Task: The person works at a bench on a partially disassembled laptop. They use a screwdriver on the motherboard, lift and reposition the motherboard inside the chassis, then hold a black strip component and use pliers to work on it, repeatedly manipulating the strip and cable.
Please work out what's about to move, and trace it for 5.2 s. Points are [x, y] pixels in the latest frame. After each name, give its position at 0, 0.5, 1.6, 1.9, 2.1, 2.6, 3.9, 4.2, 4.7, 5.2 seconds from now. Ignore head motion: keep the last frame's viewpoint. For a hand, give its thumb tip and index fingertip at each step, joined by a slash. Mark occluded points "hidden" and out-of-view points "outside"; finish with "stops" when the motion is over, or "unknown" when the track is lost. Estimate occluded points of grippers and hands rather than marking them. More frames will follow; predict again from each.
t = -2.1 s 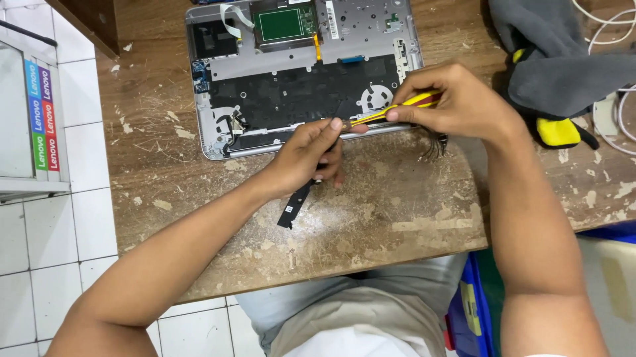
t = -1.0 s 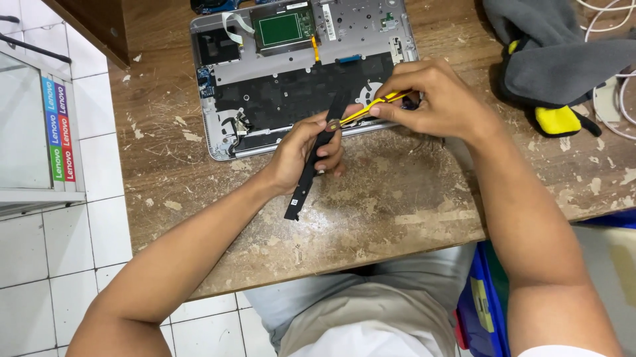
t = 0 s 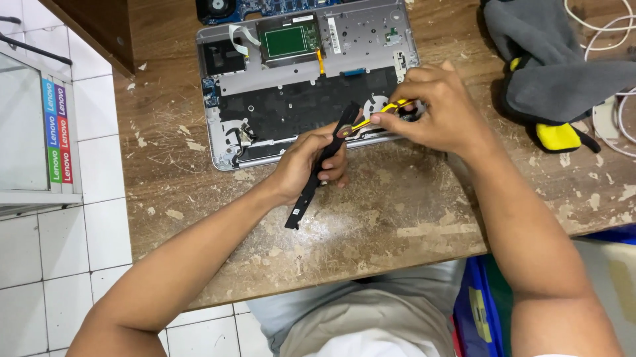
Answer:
small yellow-handled brush: [384, 111] [379, 116] [394, 104] [382, 115] [406, 95] [391, 106] [397, 97] [378, 113] stops
left hand: [332, 137]/[362, 114] [333, 140]/[366, 119] [327, 122]/[370, 125] [330, 123]/[371, 124] [329, 122]/[370, 118] [328, 122]/[368, 133] [330, 122]/[373, 119] [329, 122]/[363, 139] [329, 121]/[372, 126] [329, 125]/[369, 137]
right hand: [375, 124]/[393, 109] [367, 133]/[387, 112] [381, 116]/[410, 100] [368, 129]/[393, 112] [389, 104]/[423, 96] [378, 121]/[400, 103] [378, 103]/[415, 98] [362, 124]/[395, 112] [365, 121]/[398, 110] [365, 128]/[391, 113]

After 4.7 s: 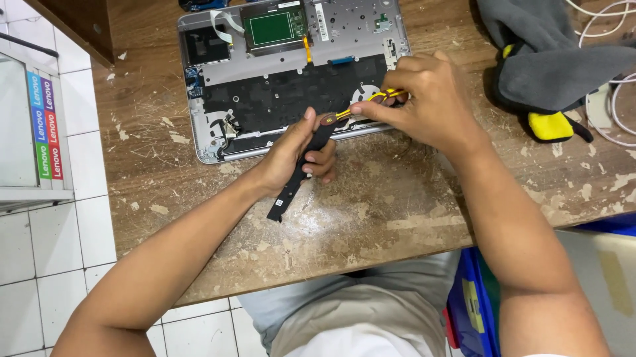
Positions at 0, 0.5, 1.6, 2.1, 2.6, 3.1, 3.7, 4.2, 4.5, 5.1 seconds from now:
small yellow-handled brush: [368, 102] [367, 105] [365, 108] [382, 98] [376, 105] [371, 104] [379, 101] [381, 93] [387, 84] [396, 82]
left hand: [313, 111]/[359, 116] [313, 115]/[356, 128] [311, 113]/[353, 130] [311, 114]/[363, 116] [314, 116]/[358, 129] [316, 123]/[365, 119] [307, 117]/[359, 121] [305, 115]/[360, 115] [307, 117]/[361, 117] [316, 127]/[368, 126]
right hand: [353, 112]/[386, 100] [353, 119]/[379, 103] [350, 123]/[382, 106] [367, 106]/[408, 96] [360, 117]/[393, 103] [355, 116]/[389, 103] [365, 112]/[398, 95] [366, 101]/[398, 86] [372, 85]/[404, 82] [382, 69]/[430, 91]

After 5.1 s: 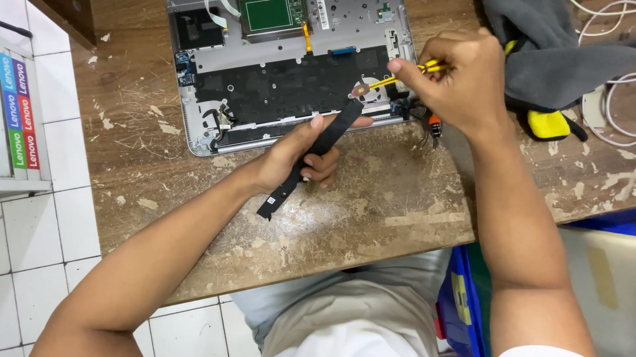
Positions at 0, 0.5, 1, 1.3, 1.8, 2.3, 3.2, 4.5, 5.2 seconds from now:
long black plastic strip: [310, 159] [312, 159] [312, 157] [311, 161] [307, 167] [307, 172] [299, 159] [295, 154] [284, 148]
small yellow-handled brush: [400, 75] [404, 77] [400, 97] [399, 87] [407, 79] [407, 76] [353, 117] [335, 136] [326, 149]
left hand: [320, 120]/[371, 120] [324, 124]/[374, 127] [323, 120]/[367, 126] [334, 125]/[360, 153] [331, 129]/[323, 171] [336, 136]/[318, 176] [322, 109]/[316, 155] [312, 98]/[309, 141] [266, 88]/[289, 130]
right hand: [387, 61]/[435, 85] [385, 67]/[449, 79] [379, 98]/[421, 87] [380, 90]/[422, 79] [390, 77]/[426, 75] [388, 68]/[429, 79] [333, 129]/[370, 111] [316, 154]/[358, 131] [313, 157]/[350, 143]

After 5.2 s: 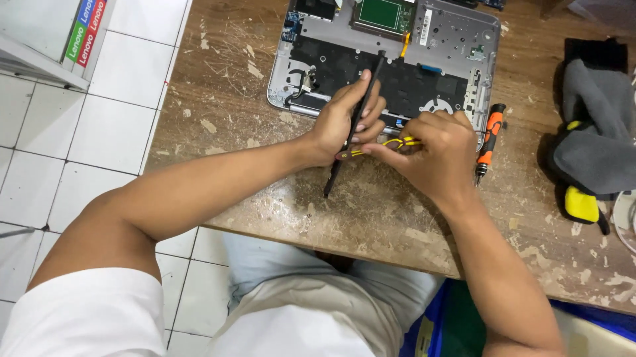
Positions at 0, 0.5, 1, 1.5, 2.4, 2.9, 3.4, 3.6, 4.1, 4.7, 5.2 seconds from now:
long black plastic strip: [354, 127] [342, 106] [340, 105] [341, 103] [341, 105] [341, 101] [340, 107] [343, 108] [355, 129] [363, 135] [358, 132]
small yellow-handled brush: [384, 145] [365, 157] [371, 164] [378, 156] [375, 176] [372, 171] [374, 180] [373, 163] [368, 185] [378, 181] [379, 165]
left hand: [365, 68]/[365, 113] [342, 49]/[345, 102] [339, 46]/[344, 102] [339, 46]/[345, 102] [340, 48]/[344, 102] [339, 49]/[345, 103] [340, 49]/[345, 105] [345, 50]/[349, 105] [372, 77]/[361, 127] [386, 90]/[389, 125] [379, 86]/[400, 102]
right hand: [369, 147]/[407, 148] [343, 165]/[376, 157] [353, 176]/[371, 166] [366, 162]/[383, 154] [363, 183]/[388, 192] [358, 180]/[377, 178] [360, 190]/[378, 185] [361, 170]/[389, 172] [356, 197]/[377, 189] [368, 193]/[381, 188] [365, 172]/[394, 175]

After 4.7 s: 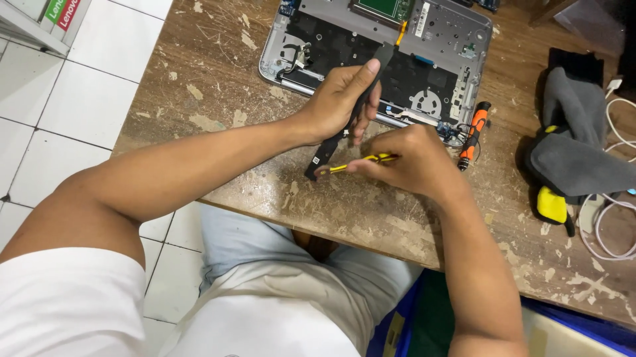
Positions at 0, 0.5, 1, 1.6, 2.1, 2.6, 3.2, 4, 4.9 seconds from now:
small yellow-handled brush: [361, 162] [363, 147] [346, 169] [345, 162] [362, 153] [364, 148] [350, 146] [363, 148] [369, 145]
left hand: [376, 66]/[376, 105] [370, 64]/[389, 85] [372, 69]/[392, 77] stops
right hand: [350, 173]/[363, 169] [349, 152]/[378, 158] [332, 177]/[353, 172] [334, 170]/[345, 166] [349, 157]/[381, 164] [350, 152]/[386, 159] [335, 151]/[367, 153] [350, 152]/[391, 162] [356, 151]/[380, 156]

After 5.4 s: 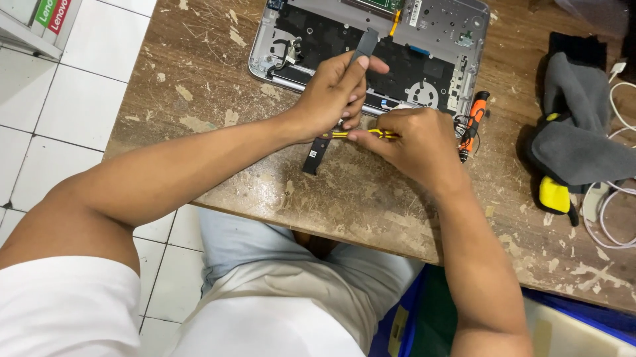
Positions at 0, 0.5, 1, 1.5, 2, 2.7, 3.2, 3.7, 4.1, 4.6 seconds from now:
long black plastic strip: [340, 102] [346, 101] [346, 98] [346, 98] [349, 107] [373, 99] [372, 102] stops
small yellow-handled brush: [365, 133] [363, 140] [375, 125] [374, 125] [377, 122] [421, 104] [411, 109] [400, 114] [399, 117] [406, 112]
left hand: [368, 61]/[386, 72] [367, 64]/[394, 75] [359, 54]/[395, 71] [359, 53]/[395, 74] [367, 62]/[400, 90] [377, 72]/[377, 124] [378, 76]/[391, 121] [377, 79]/[392, 118] [381, 81]/[395, 122] [375, 78]/[391, 120]
right hand: [350, 138]/[393, 150] [348, 146]/[373, 150] [359, 127]/[396, 145] [357, 127]/[398, 144] [361, 125]/[384, 134] [411, 96]/[438, 125] [398, 110]/[422, 128] [388, 113]/[414, 129] [386, 116]/[413, 132] [398, 112]/[423, 125]

